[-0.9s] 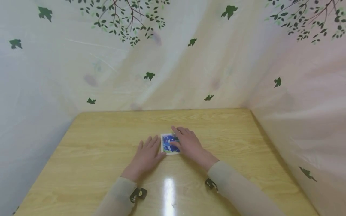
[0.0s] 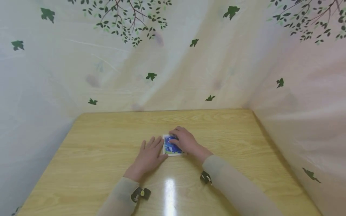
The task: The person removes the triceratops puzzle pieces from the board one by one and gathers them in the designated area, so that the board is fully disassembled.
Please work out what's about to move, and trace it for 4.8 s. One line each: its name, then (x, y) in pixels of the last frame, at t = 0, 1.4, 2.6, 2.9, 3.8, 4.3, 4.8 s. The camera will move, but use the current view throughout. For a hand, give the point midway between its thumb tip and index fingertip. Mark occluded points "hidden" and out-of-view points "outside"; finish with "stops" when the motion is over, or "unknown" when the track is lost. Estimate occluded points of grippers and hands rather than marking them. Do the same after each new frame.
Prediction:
blue and white corner puzzle piece: (167, 139) (167, 139) (172, 135) (182, 132) (197, 135) stops
right hand: (169, 137) (169, 135) (173, 133) (184, 129) (198, 132) stops

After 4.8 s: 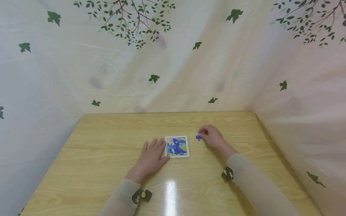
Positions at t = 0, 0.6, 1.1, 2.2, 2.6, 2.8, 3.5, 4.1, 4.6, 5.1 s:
blue puzzle piece with white markings: (176, 140) (176, 140) (176, 140) (175, 140) (176, 139) (177, 139) (175, 139) (182, 135) (198, 133) (205, 134)
right hand: (200, 133) (189, 131) (174, 137) (172, 142) (172, 140) (174, 139) (175, 137) (185, 133) (200, 131) (207, 132)

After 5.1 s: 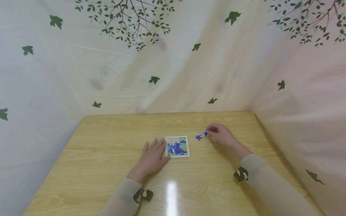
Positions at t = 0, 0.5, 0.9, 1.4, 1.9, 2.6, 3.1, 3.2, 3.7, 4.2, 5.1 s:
right hand: (207, 132) (209, 134) (208, 135) (208, 135) (208, 134) (201, 131) (190, 134) (188, 134) (180, 139) (181, 142) (181, 143)

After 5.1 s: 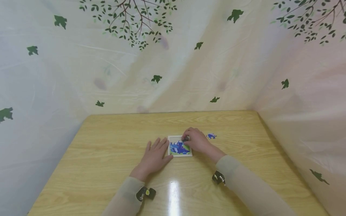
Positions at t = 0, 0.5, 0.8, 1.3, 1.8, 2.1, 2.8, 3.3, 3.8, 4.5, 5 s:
green and white corner puzzle piece: (186, 139) (186, 139) (185, 138) (187, 136) (202, 132) (212, 131) (222, 134) stops
right hand: (183, 142) (183, 142) (182, 141) (186, 135) (203, 130) (212, 129) (221, 132) (222, 133) (222, 133) (215, 128) (194, 132)

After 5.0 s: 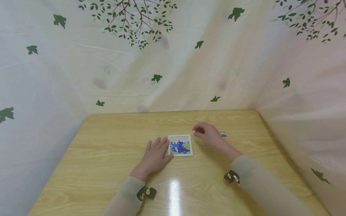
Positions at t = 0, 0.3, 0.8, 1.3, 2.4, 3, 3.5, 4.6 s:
light blue edge puzzle piece: (174, 146) (174, 146) (174, 146) (174, 146) (173, 145) (174, 145) (174, 141) (199, 140)
right hand: (195, 132) (185, 135) (175, 142) (174, 144) (174, 145) (174, 144) (175, 141) (201, 138)

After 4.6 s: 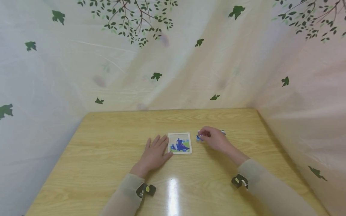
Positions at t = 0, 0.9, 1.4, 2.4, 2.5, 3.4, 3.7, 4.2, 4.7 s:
right hand: (200, 136) (203, 139) (203, 140) (193, 137) (190, 137) (180, 141) stops

